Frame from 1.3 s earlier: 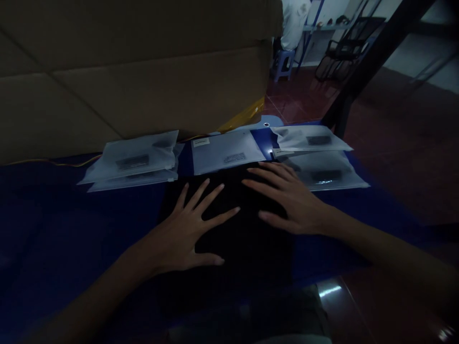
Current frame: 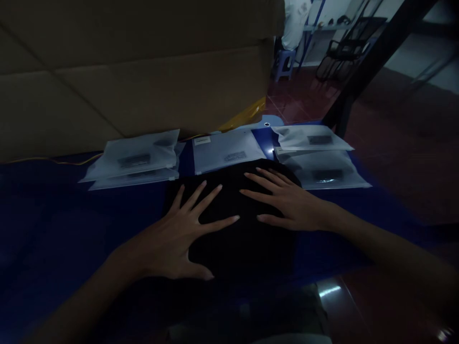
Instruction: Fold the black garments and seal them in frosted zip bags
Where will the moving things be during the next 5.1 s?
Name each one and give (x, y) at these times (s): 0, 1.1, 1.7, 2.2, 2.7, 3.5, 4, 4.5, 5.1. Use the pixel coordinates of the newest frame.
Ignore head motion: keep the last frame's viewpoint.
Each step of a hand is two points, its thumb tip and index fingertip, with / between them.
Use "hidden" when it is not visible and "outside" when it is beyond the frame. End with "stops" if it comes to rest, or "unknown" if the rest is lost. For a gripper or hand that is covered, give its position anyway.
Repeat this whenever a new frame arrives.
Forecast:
black garment: (231, 227) (232, 224) (232, 221) (230, 221) (230, 220) (231, 210) (232, 204) (235, 201) (238, 198)
left hand: (215, 283)/(238, 219) (224, 280)/(210, 268) (206, 278)/(213, 283) (192, 258)/(185, 264) (173, 183)/(199, 178) (228, 224)/(234, 195) (213, 220)/(221, 187) (203, 219)/(217, 191) (204, 222)/(222, 196)
right hand: (259, 223)/(242, 191) (279, 229)/(283, 221) (292, 252)/(273, 242) (282, 218)/(300, 222) (276, 203)/(258, 175) (262, 206)/(247, 192) (262, 215)/(244, 187) (268, 194)/(266, 175) (275, 179)/(270, 166)

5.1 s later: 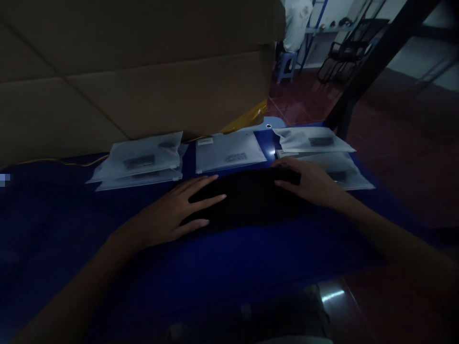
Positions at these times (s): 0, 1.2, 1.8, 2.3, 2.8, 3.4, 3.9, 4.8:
black garment: (240, 199) (229, 219) (230, 212) (231, 210) (241, 207) (242, 203) (237, 214) (236, 193)
left hand: (207, 222)/(224, 197) (219, 233)/(217, 171) (224, 213)/(228, 178) (222, 217)/(229, 186) (228, 223)/(231, 194) (230, 246)/(250, 218) (230, 225)/(237, 193) (225, 216)/(223, 173)
right hand: (276, 181)/(271, 167) (257, 233)/(229, 191) (244, 234)/(229, 197) (252, 221)/(233, 196) (257, 196)/(255, 168) (261, 193)/(254, 167) (256, 221)/(238, 211) (261, 202)/(244, 191)

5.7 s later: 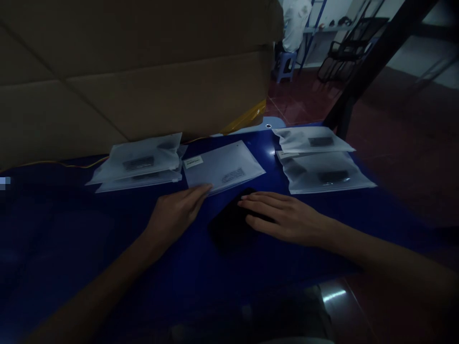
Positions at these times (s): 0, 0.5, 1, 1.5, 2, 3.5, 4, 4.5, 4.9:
black garment: (235, 222) (236, 225) (235, 229) (234, 229) (243, 213) (243, 205) (241, 195) (247, 196) (250, 201)
frosted zip bag: (223, 167) (226, 172) (241, 179) (242, 181) (236, 186) (245, 196) (242, 189) (246, 193) (252, 196)
left hand: (207, 197)/(213, 186) (199, 203)/(217, 195) (209, 211)/(222, 201) (217, 216)/(227, 206) (221, 216)/(230, 213) (226, 220)/(230, 222) (219, 212)/(224, 213) (218, 220)/(236, 212) (234, 239)/(254, 227)
right hand: (258, 219)/(246, 219) (257, 218)/(244, 217) (257, 230)/(244, 226) (252, 221)/(235, 216) (269, 199)/(247, 188) (259, 206)/(241, 201) (263, 203)/(247, 192) (250, 228)/(245, 221) (245, 258)/(243, 252)

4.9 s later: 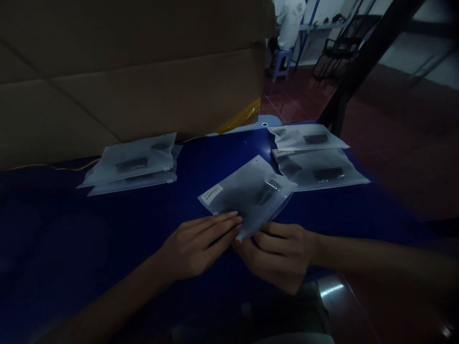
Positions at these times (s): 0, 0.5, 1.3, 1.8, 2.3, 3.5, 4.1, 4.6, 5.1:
black garment: (245, 201) (236, 188) (222, 195) (231, 201) (231, 205) (237, 204) hidden hidden hidden
frosted zip bag: (247, 196) (237, 184) (220, 193) (233, 196) (230, 202) (239, 201) (298, 157) (307, 149) (310, 155)
left hand: (230, 239)/(250, 227) (216, 213)/(226, 211) (206, 222)/(202, 229) (227, 234)/(230, 189) (234, 243)/(232, 190) (227, 247)/(231, 189) (179, 177)/(175, 154) (175, 176)/(179, 173) (179, 178)/(169, 148)
right hand: (241, 257)/(240, 252) (257, 201)/(257, 205) (265, 197)/(264, 198) (258, 230)/(236, 204) (246, 236)/(233, 190) (252, 206)/(235, 192) (309, 157)/(295, 150) (306, 160)/(306, 135) (255, 201)/(248, 172)

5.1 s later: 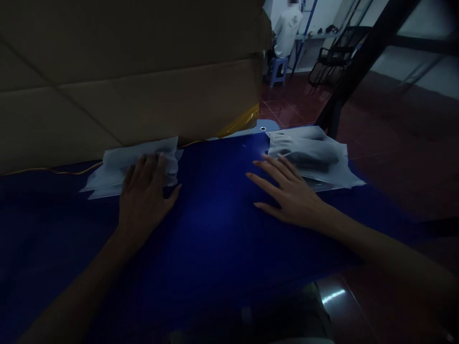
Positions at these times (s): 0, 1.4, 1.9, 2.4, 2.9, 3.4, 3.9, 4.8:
frosted zip bag: (136, 165) (214, 193) (214, 194) (221, 183) (225, 179) (224, 178) (233, 194) (235, 197)
black garment: hidden (214, 194) (215, 196) (222, 184) (225, 179) (224, 179) (229, 199) (238, 219)
left hand: (180, 181)/(171, 152) (230, 247)/(246, 249) (235, 233)/(245, 239) (201, 202)/(213, 198) (202, 210)/(201, 207) (205, 203)/(209, 203) (225, 226)/(229, 230) (226, 248)/(236, 198)
right hand: (255, 203)/(247, 175) (247, 227)/(246, 227) (246, 232)/(249, 235) (258, 203)/(261, 207) (278, 180)/(274, 187) (259, 200)/(253, 189) (252, 213)/(232, 201) (256, 234)/(241, 231)

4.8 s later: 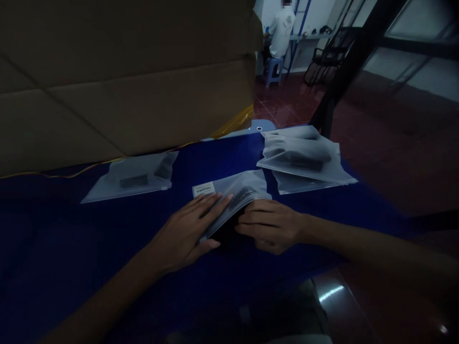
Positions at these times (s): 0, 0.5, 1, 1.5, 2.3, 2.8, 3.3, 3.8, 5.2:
frosted zip bag: (229, 198) (221, 176) (223, 161) stops
black garment: (233, 220) (233, 246) (237, 216) (235, 211) (225, 207) (224, 206) (225, 207) (224, 218) (223, 242)
left hand: (221, 248)/(230, 198) (201, 200)/(207, 186) (204, 205)/(209, 183) (219, 228)/(214, 181) (179, 207)/(179, 218) (188, 199)/(190, 183) (180, 191)/(180, 185) (174, 279)/(181, 267) (221, 273)/(233, 212)
right hand: (251, 234)/(236, 232) (249, 260)/(227, 244) (251, 226)/(231, 211) (254, 186)/(245, 171) (278, 184)/(274, 151) (259, 189)/(254, 167) (269, 174)/(265, 170) (287, 213)/(284, 198) (250, 227)/(232, 195)

